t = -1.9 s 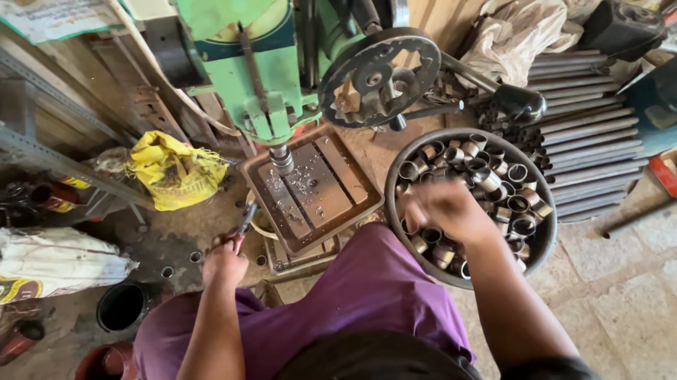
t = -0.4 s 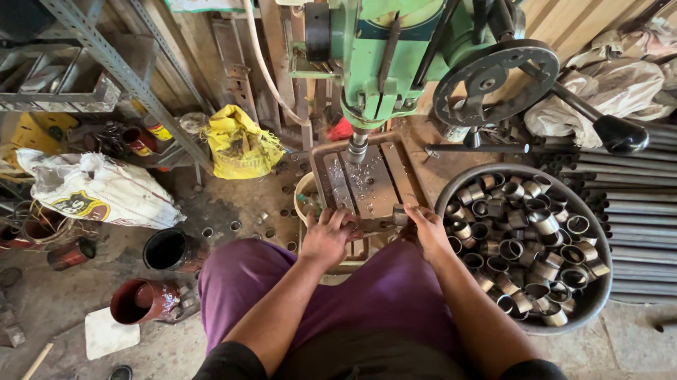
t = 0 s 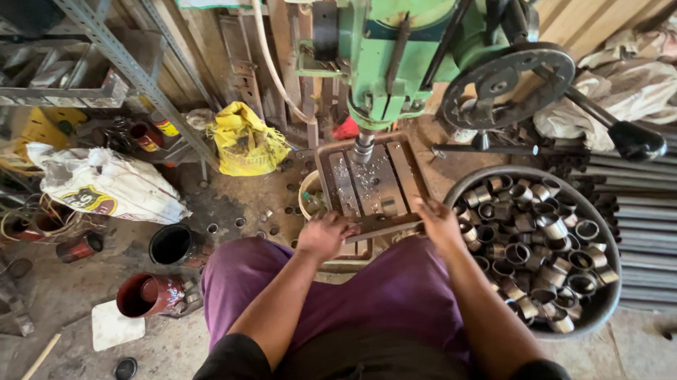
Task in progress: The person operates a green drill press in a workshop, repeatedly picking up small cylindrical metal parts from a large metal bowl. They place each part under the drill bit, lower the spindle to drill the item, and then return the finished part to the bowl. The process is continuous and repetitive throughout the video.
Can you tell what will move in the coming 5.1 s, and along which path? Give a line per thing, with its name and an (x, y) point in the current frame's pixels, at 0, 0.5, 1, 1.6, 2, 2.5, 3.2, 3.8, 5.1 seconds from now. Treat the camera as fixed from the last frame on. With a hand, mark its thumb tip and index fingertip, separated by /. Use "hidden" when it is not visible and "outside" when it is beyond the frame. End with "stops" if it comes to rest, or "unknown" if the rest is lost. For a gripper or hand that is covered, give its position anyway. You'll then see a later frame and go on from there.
red-handled pliers: (365, 221) (335, 197) stops
drill press feed lever with black knobs: (607, 120) (607, 120) (570, 132) (524, 138) (523, 139) (518, 147) (517, 143) (507, 142) (588, 130)
short metal pipe sleeve: (388, 208) (356, 186) stops
left hand: (352, 229)/(349, 217) (331, 206)/(320, 200) (330, 202)/(320, 195) stops
right hand: (421, 198)/(420, 206) (620, 107)/(611, 111) (564, 135)/(566, 115) (517, 150)/(524, 140) (517, 150)/(524, 144) (511, 152)/(519, 145) (506, 142)/(514, 134) (497, 140)/(500, 144) (553, 133)/(559, 81)

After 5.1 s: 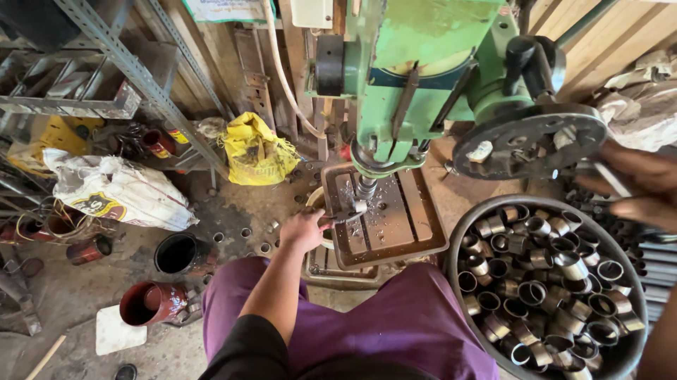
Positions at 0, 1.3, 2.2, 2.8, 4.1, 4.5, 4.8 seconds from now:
red-handled pliers: (338, 217) (339, 217) (312, 215) (243, 224) (382, 262) stops
drill press feed lever with black knobs: (611, 177) (532, 179) (618, 179) stops
short metal pipe sleeve: (360, 207) (358, 205) (331, 197) hidden hidden hidden hidden
left hand: (329, 226)/(323, 214) (327, 227)/(321, 220) (298, 229)/(295, 219) (248, 235)/(232, 222) (360, 273)/(359, 265) (356, 277)/(363, 268) (359, 279)/(365, 268)
right hand: (572, 176)/(579, 118) (522, 185)/(527, 176) (579, 264)/(588, 253) (521, 277)/(523, 267) (422, 253)/(408, 250) (408, 260)/(400, 253) (405, 259)/(395, 254)

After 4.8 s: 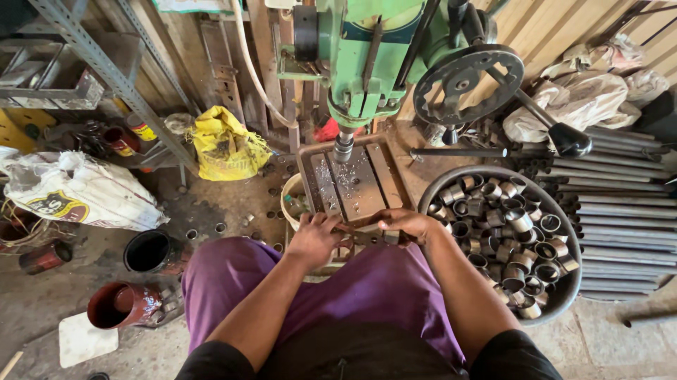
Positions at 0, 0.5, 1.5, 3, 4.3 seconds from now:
red-handled pliers: (360, 228) (346, 221) (318, 193) stops
drill press feed lever with black knobs: (545, 118) (545, 118) (503, 133) (477, 138) (467, 136)
short metal pipe sleeve: (390, 234) (368, 209) (336, 182) stops
left hand: (338, 246)/(343, 237) (327, 229)/(320, 219) (311, 201)/(302, 196) stops
right hand: (380, 226)/(370, 224) (405, 186)/(400, 195) (501, 153)/(496, 145) (475, 151)/(475, 147) (466, 141)/(465, 152)

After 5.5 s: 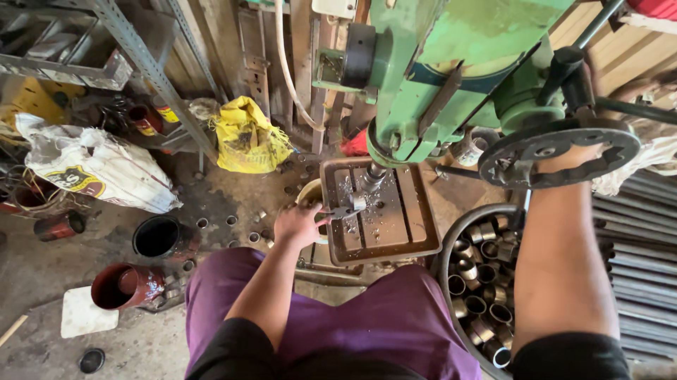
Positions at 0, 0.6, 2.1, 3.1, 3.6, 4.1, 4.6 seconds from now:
red-handled pliers: (338, 213) (338, 211) (348, 205) (336, 208) (284, 196) (251, 205) (385, 252)
drill press feed lever with black knobs: (624, 108) (665, 126) (675, 232) outside stops
short metal pipe sleeve: (359, 203) (358, 200) (370, 192) (352, 189) (298, 173) hidden hidden
short metal pipe sleeve: hidden hidden hidden hidden hidden (549, 270) (443, 244)
left hand: (328, 220)/(320, 210) (329, 217)/(320, 206) (336, 215)/(328, 206) (324, 226)/(317, 203) (275, 223)/(270, 215) (258, 223)/(243, 212) (352, 259)/(360, 245)
right hand: (621, 92)/(583, 60) (676, 86)/(645, 71) (636, 216)/outside (588, 296)/(596, 291) (539, 306)/(552, 292) (565, 280)/(556, 272) (449, 254)/(444, 239)

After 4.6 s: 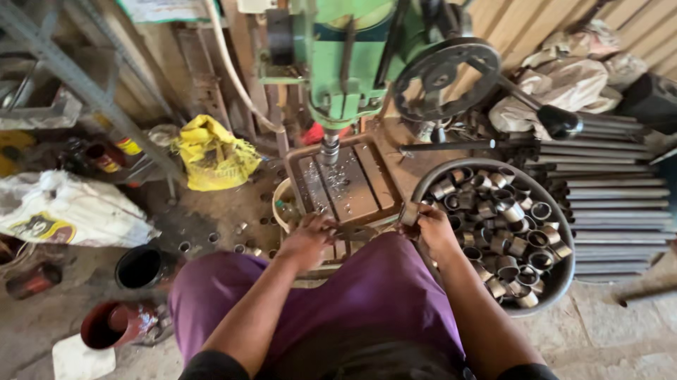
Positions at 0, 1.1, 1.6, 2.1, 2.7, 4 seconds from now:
red-handled pliers: (358, 231) (347, 227) (312, 203) (308, 204) stops
drill press feed lever with black knobs: (531, 103) (531, 103) (523, 105) (450, 120) (453, 122) (435, 126)
short metal pipe sleeve: (409, 214) (369, 213) (329, 190) (325, 190) stops
left hand: (328, 243)/(334, 230) (328, 236)/(329, 223) (306, 212)/(294, 209) (303, 211)/(290, 209) (302, 212)/(288, 207) (298, 213)/(285, 207)
right hand: (416, 222)/(409, 210) (394, 210)/(394, 195) (550, 111)/(540, 97) (469, 143)/(463, 133) (468, 144)/(465, 144) (450, 141)/(453, 135)

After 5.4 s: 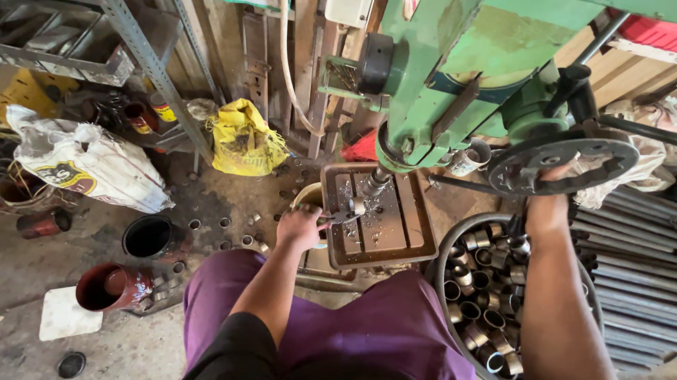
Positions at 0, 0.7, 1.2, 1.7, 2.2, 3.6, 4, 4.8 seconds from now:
red-handled pliers: (338, 217) (336, 217) (338, 217) (337, 216) (337, 217) (250, 209) (297, 207) (393, 275)
drill press feed lever with black knobs: (524, 206) (616, 95) (556, 199) (545, 193) (632, 228) (654, 191) stops
short metal pipe sleeve: (358, 208) (355, 206) (356, 207) (356, 205) (357, 205) (266, 201) hidden hidden
short metal pipe sleeve: hidden hidden hidden hidden hidden (518, 311) (528, 286) (445, 267)
left hand: (329, 224)/(319, 216) (325, 225)/(317, 215) (326, 224)/(318, 214) (326, 222)/(316, 215) (327, 226)/(318, 220) (253, 220)/(232, 210) (289, 228)/(288, 215) (357, 299)/(370, 285)
right hand: (533, 166)/(514, 174) (654, 77)/(615, 58) (540, 211)/(548, 194) (535, 203)/(548, 188) (633, 243)/(656, 215) (527, 318)/(521, 313) (554, 293)/(531, 276) (448, 278)/(447, 252)

